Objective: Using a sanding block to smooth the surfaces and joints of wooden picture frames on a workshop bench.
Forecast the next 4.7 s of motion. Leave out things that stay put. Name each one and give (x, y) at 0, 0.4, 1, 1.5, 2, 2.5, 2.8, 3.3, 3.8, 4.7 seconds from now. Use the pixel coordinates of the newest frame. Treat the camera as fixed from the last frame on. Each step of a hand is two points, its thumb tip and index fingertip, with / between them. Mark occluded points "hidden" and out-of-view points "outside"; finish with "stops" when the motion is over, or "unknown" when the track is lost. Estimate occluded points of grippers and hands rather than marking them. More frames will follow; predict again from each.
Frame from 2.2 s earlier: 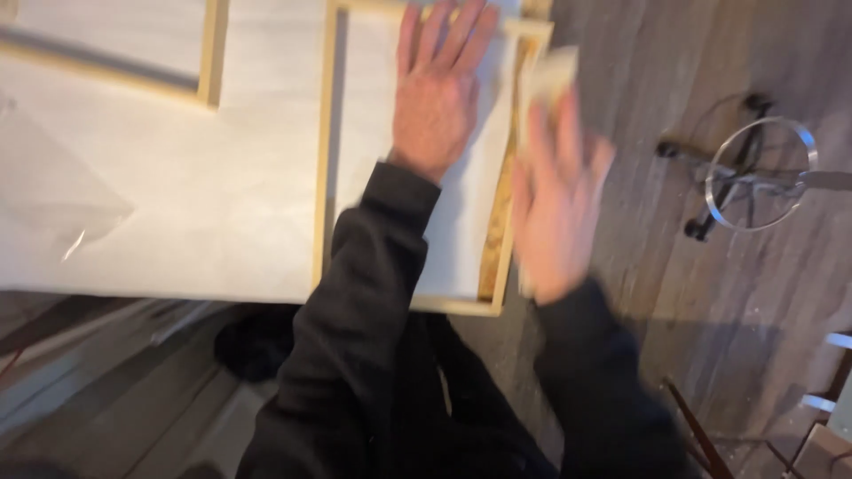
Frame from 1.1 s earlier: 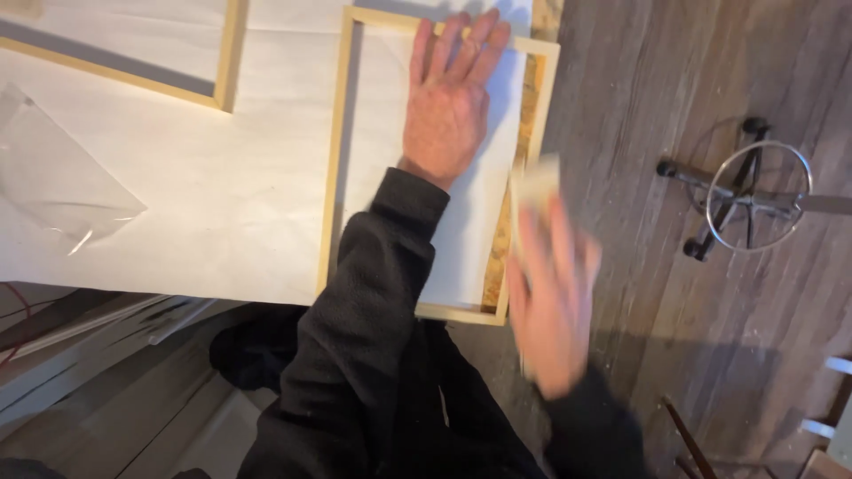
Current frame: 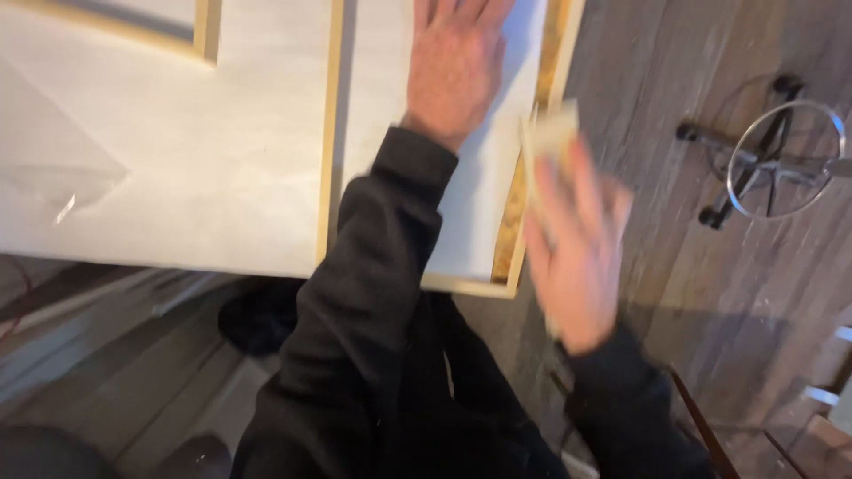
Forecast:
small wooden picture frame: (442, 122) (447, 139) (477, 134) (388, 153) (406, 147) (413, 148) (408, 149) stops
sanding block: (559, 213) (624, 325) (649, 354) (610, 305) (613, 154) (600, 179) (597, 159) (569, 301) (581, 157) (565, 307)
left hand: (499, 33)/outside (484, 33)/outside outside (234, 96)/(221, 71) (503, 65)/(517, 16) (504, 69)/(517, 29) (496, 73)/(505, 36) (506, 76)/(520, 33) (486, 72)/(505, 36) (479, 65)/(509, 32)
right hand: (534, 219)/(541, 165) (608, 316)/(634, 276) (628, 352)/(659, 314) (589, 303)/(614, 258) (578, 179)/(585, 126) (568, 209)/(572, 161) (570, 202)/(565, 154) (553, 290)/(548, 246) (560, 205)/(558, 152) (541, 293)/(540, 251)

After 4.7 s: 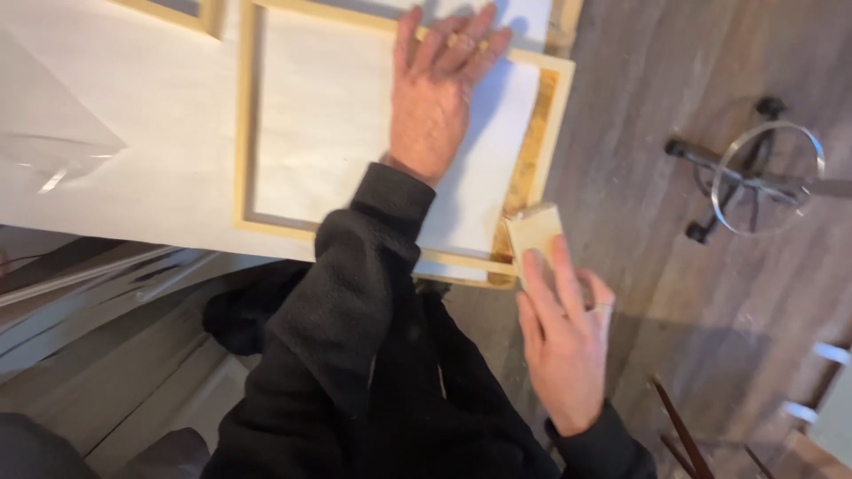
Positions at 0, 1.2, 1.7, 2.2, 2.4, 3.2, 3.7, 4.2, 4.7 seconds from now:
sanding block: (550, 299) (574, 147) (550, 282) (561, 218) (545, 279) (551, 317) (580, 193) (567, 240) (548, 309)
left hand: (475, 63)/(505, 31) (473, 69)/(498, 31) (470, 63)/(497, 30) (484, 74)/(504, 36) (473, 67)/(495, 35) (472, 74)/(500, 36) (485, 72)/(509, 36) (474, 76)/(503, 50) (475, 75)/(500, 46)
right hand: (528, 285)/(527, 242) (552, 194)/(550, 141) (527, 268)/(527, 220) (542, 237)/(538, 193) (528, 264)/(523, 218) (523, 301)/(521, 260) (549, 228)/(549, 174) (537, 250)/(538, 197) (521, 298)/(522, 254)

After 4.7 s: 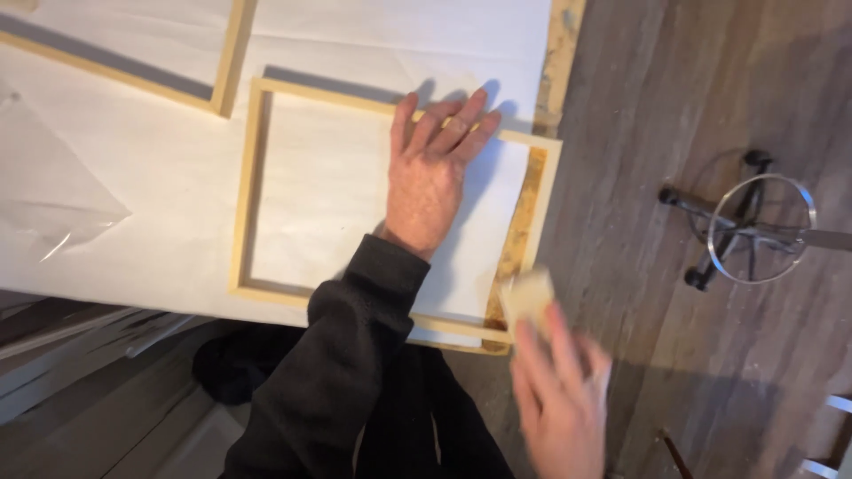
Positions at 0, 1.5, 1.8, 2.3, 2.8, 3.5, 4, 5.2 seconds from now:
small wooden picture frame: (393, 213) (387, 209) (399, 205) (429, 167) (432, 190) (430, 176) (436, 179) (432, 187)
sanding block: (546, 366) (644, 404) (643, 395) (635, 329) (582, 174) (546, 299) (538, 359) (545, 313)
left hand: (467, 138)/(490, 113) (424, 150)/(450, 95) (416, 106)/(427, 103) (325, 142)/(318, 123) (480, 95)/(487, 42) (476, 95)/(494, 42) (483, 97)/(495, 37) (482, 103)/(496, 54)
right hand: (518, 353)/(518, 311) (620, 404)/(649, 366) (622, 396)/(650, 357) (611, 324)/(637, 278) (554, 182)/(556, 134) (524, 285)/(520, 236) (518, 339)/(513, 298) (521, 308)/(521, 261)

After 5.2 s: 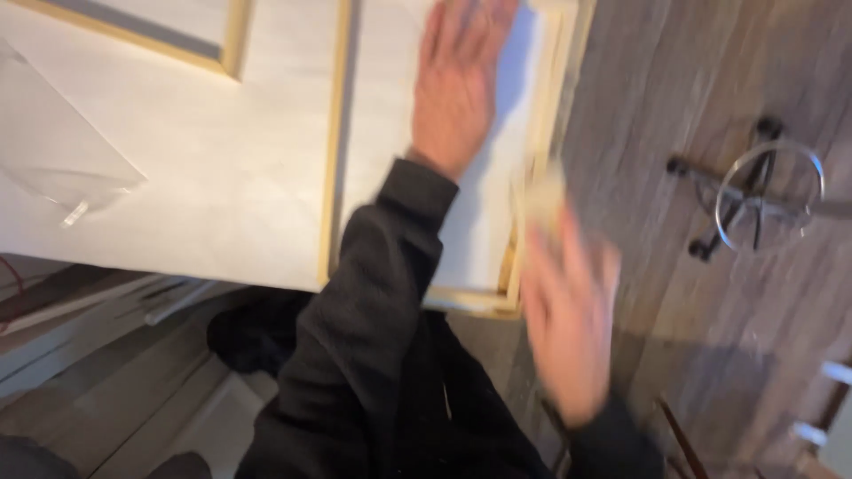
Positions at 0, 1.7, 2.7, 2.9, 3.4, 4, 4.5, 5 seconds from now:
sanding block: (552, 273) (566, 223) (550, 287) (584, 120) (558, 224) (565, 209) (644, 207) (601, 163)
left hand: (493, 53)/outside (487, 49)/(506, 3) (483, 50)/outside (495, 43)/outside (486, 62)/outside (474, 55)/outside stops
right hand: (528, 268)/(530, 220) (536, 231)/(537, 170) (517, 292)/(519, 245) (555, 111)/(567, 49) (526, 219)/(537, 166) (535, 210)/(543, 149) (615, 236)/(589, 204) (577, 154)/(578, 89)

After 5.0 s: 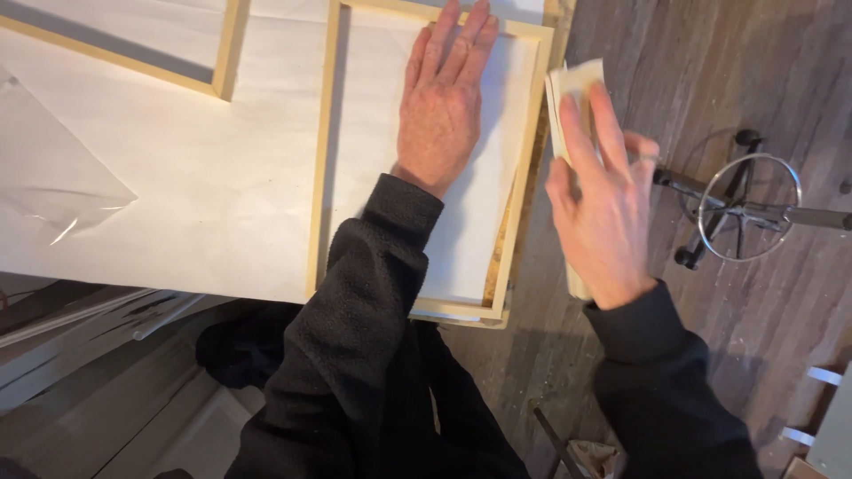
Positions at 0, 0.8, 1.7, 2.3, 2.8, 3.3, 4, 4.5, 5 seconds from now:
sanding block: (583, 176) (553, 186) (554, 156) (535, 255) (547, 155) (546, 162) (560, 147) (554, 194) (547, 178)
right hand: (561, 168)/(560, 107) (528, 179)/(532, 118) (529, 135)/(540, 79) (508, 245)/(510, 193) (522, 137)/(527, 78) (519, 148)/(523, 88) (531, 143)/(534, 84) (524, 191)/(522, 139) (522, 180)/(514, 131)

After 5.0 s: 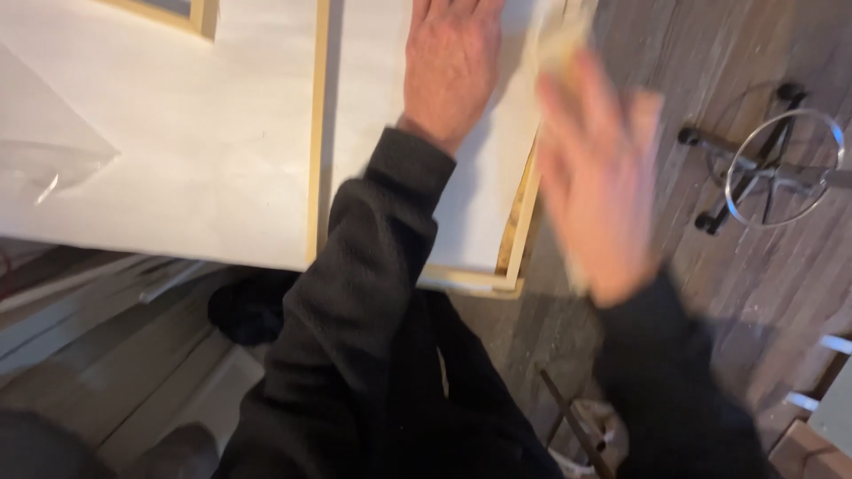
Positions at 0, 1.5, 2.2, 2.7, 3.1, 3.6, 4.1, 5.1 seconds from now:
small wooden picture frame: hidden (453, 110) (424, 78) (453, 154) (374, 151) (345, 136) (343, 145) (355, 121)
sanding block: (572, 149) (609, 316) (663, 318) (472, 190) (432, 168) (441, 178) (407, 173) (395, 197)
right hand: (543, 151)/(539, 94) (630, 314)/(636, 276) (694, 303)/(680, 257) (480, 233)/(465, 205) (423, 191)/(403, 167) (424, 185)/(384, 151) (406, 189)/(366, 164) (399, 213)/(360, 186)

